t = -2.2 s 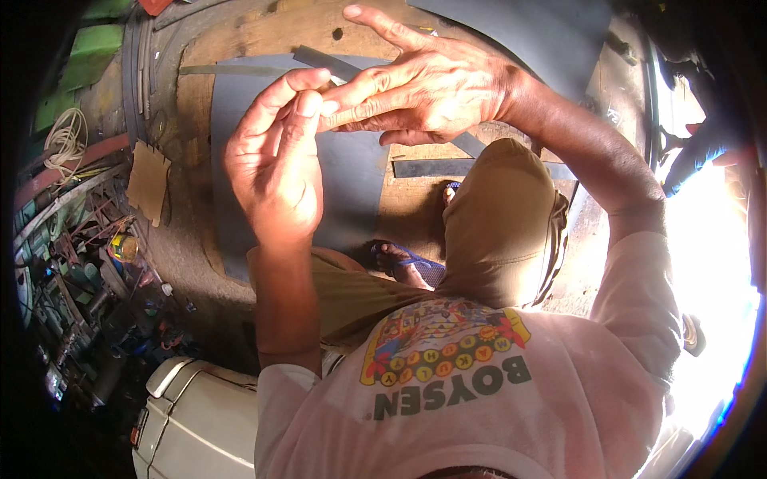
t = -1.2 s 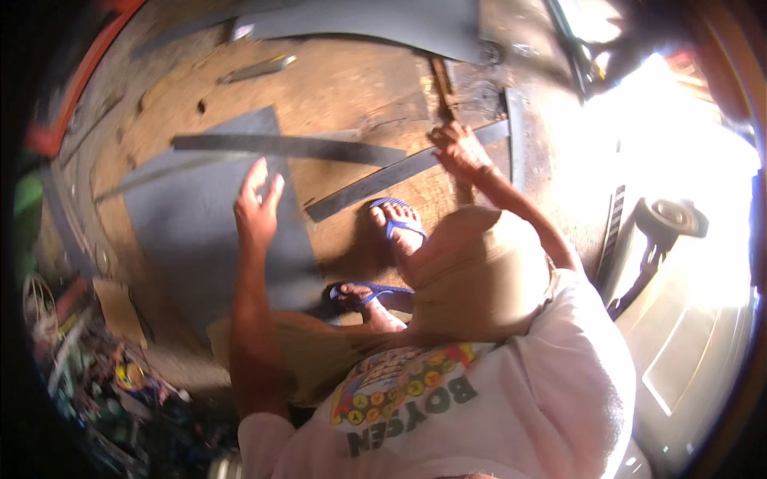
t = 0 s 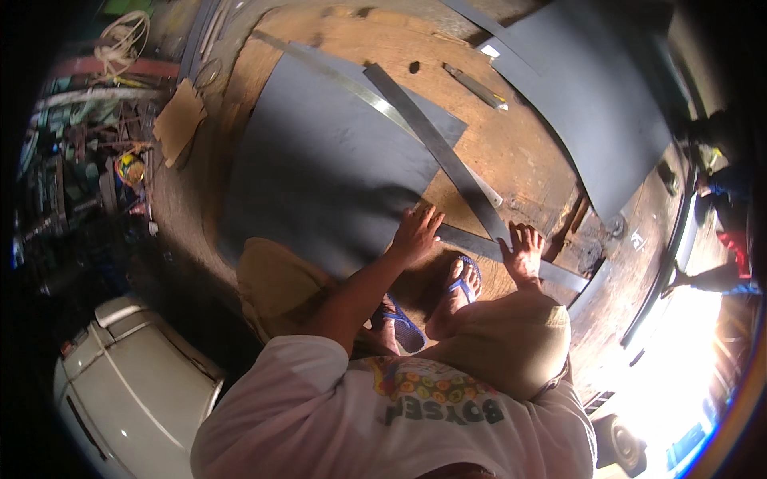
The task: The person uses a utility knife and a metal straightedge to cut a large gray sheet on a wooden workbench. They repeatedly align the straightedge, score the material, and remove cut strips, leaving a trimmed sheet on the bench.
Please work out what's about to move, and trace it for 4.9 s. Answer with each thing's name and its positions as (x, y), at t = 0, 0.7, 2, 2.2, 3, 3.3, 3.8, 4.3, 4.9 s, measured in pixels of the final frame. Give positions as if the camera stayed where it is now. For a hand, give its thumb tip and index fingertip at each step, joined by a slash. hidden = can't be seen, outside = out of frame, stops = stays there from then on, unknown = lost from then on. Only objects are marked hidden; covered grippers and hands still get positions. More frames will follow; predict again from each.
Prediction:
dark gray cut strip: (439, 146) (433, 132) (454, 144) (453, 145) (447, 132) (434, 122) (393, 154) (396, 162) (400, 132)
dark gray cut strip: (491, 26) (491, 26) (491, 26) (491, 26) (491, 26) (491, 26) (491, 26) (467, 6) (449, 151)
left hand: (438, 237)/(442, 213) (431, 210)/(421, 192) (451, 162)/(448, 156) (454, 159)/(450, 152) (419, 91)/(400, 75) (396, 77)/(376, 61) (378, 128)/(377, 119) (378, 131)/(379, 122) (408, 131)/(418, 127)
right hand: (502, 240)/(514, 224) (492, 212)/(495, 206) (498, 197)/(493, 189) (496, 210)/(493, 198) (487, 214)/(484, 194) (483, 214)/(481, 195) (519, 82)/(533, 72) (526, 62)/(533, 58) (500, 236)/(503, 229)

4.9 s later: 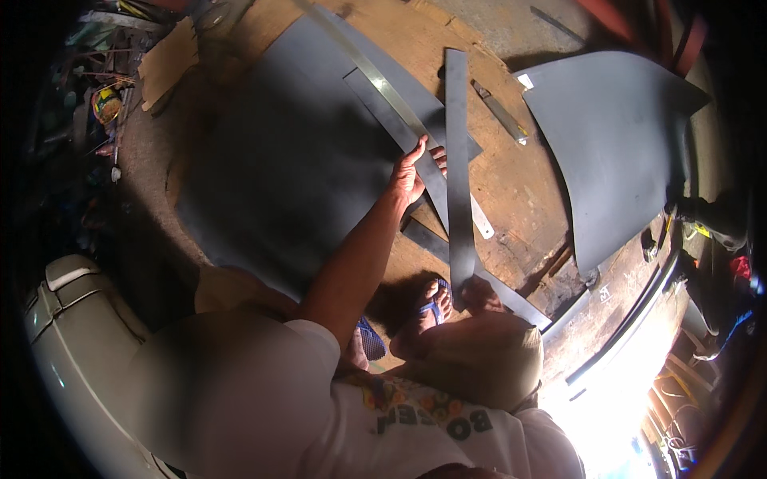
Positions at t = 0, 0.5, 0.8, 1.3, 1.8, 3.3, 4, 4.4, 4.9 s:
dark gray cut strip: (405, 135) (366, 98) (368, 101) (365, 104) (366, 104) (402, 149) (388, 139) (383, 140) (398, 156)
dark gray cut strip: (458, 174) (424, 217) (420, 217) (417, 214) (423, 215) (542, 134) stops
left hand: (419, 139)/(427, 135) (421, 155)/(425, 155) (397, 150)/(418, 155) (397, 150)/(416, 162) (399, 149)/(418, 163) (397, 154)/(402, 151) (366, 108)/(366, 104) (356, 105)/(355, 103) (372, 95)/(378, 92)
right hand: (480, 265)/(484, 258) (482, 293)/(486, 289) (480, 291)/(484, 287) (428, 253)/(433, 238) (426, 243)/(439, 227) (444, 237)/(460, 221) (445, 224)/(445, 211) (447, 225)/(446, 217) (432, 206)/(429, 186)

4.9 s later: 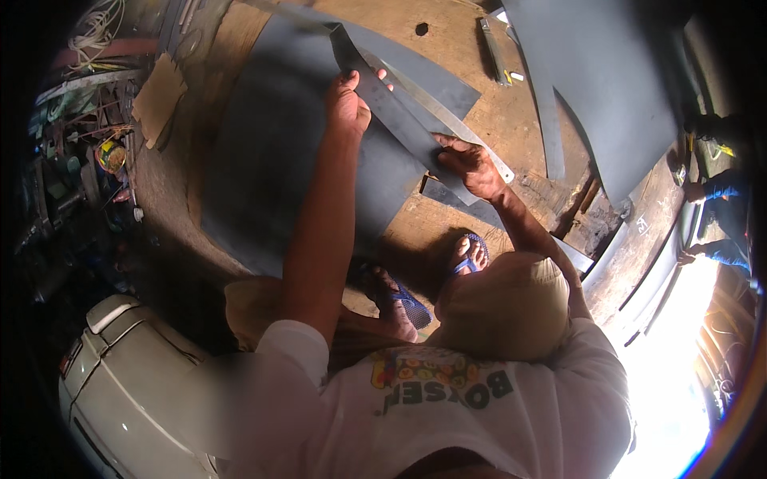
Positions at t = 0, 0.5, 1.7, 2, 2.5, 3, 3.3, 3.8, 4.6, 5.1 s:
dark gray cut strip: (395, 117) (400, 121) (379, 65) (379, 65) (379, 65) (379, 65) (379, 65) (379, 65) (379, 65) (373, 70)
long metal straightedge: (401, 81) (401, 81) (401, 81) (401, 81) (401, 81) (357, 42) (344, 46) (313, 57) (411, 16) (331, 30)
left hand: (356, 67)/(362, 63) (353, 65)/(360, 58) (373, 95)/(334, 81) (433, 163)/(403, 125) (436, 167)/(414, 125) (435, 168)/(417, 130) (437, 170)/(421, 141) (436, 163)/(425, 140) (431, 173)/(428, 151) (439, 160)/(429, 149)
right hand: (444, 160)/(435, 141) (445, 163)/(442, 146) (447, 134)/(456, 99) (479, 161)/(489, 131) (468, 156)/(483, 133) (466, 147)/(472, 124) (467, 147)/(470, 128) (469, 159)/(469, 143) (466, 100)/(477, 73) (451, 132)/(464, 106)

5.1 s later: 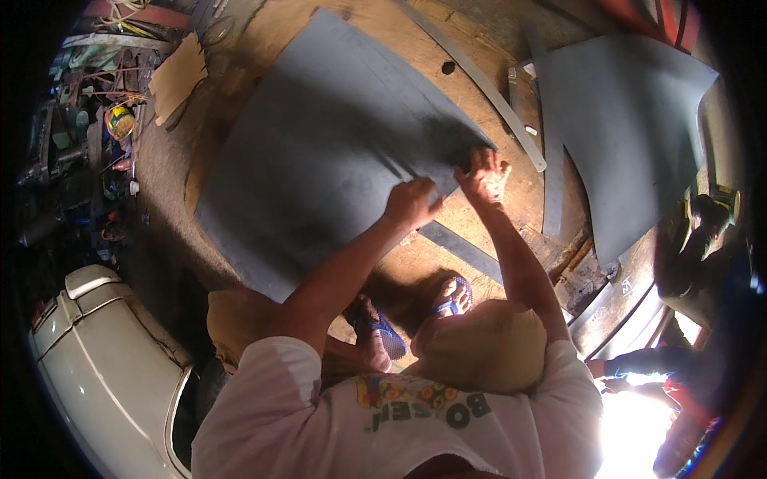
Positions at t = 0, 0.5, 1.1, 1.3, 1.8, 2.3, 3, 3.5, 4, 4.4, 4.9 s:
dark gray cut strip: (389, 102) (399, 73) (374, 85) (404, 69) (410, 67) (393, 58) (404, 101) (404, 103) (408, 115) stops
large rectangular gray sheet: (330, 150) (330, 150) (330, 150) (330, 150) (328, 178) (314, 165) (326, 170) (323, 165) stops
left hand: (438, 201)/(430, 188) (445, 213)/(445, 180) (261, 219)/(252, 227) (228, 214)/(219, 218) (272, 289)/(272, 300) (225, 274)/(222, 277) (232, 223)/(212, 216) (400, 102)/(363, 80) (404, 90)/(371, 68) stops
right hand: (454, 174)/(471, 151) (471, 154)/(483, 131) (482, 148)/(492, 129) (485, 146)/(495, 126) (491, 149)/(499, 131) (471, 139)/(481, 116) (459, 199)/(475, 177) (454, 202)/(473, 184) (455, 202)/(473, 181) (455, 210)/(474, 189) (466, 204)/(483, 185)

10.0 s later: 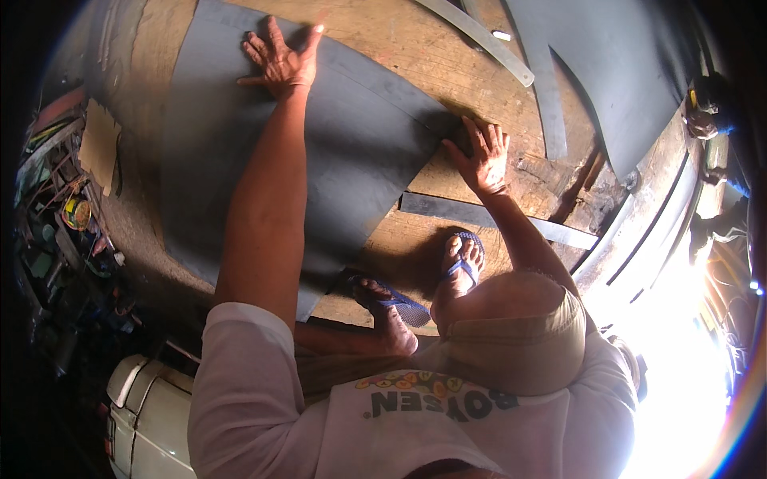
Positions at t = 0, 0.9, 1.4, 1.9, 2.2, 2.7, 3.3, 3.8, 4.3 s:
right hand: (446, 144)/(466, 115) (452, 142)/(469, 116) (453, 142)/(470, 115) (449, 141)/(466, 114) (450, 142)/(467, 115) (447, 144)/(464, 115) (444, 142)/(463, 114) (504, 62)/(512, 47) (506, 26)/(499, 18)

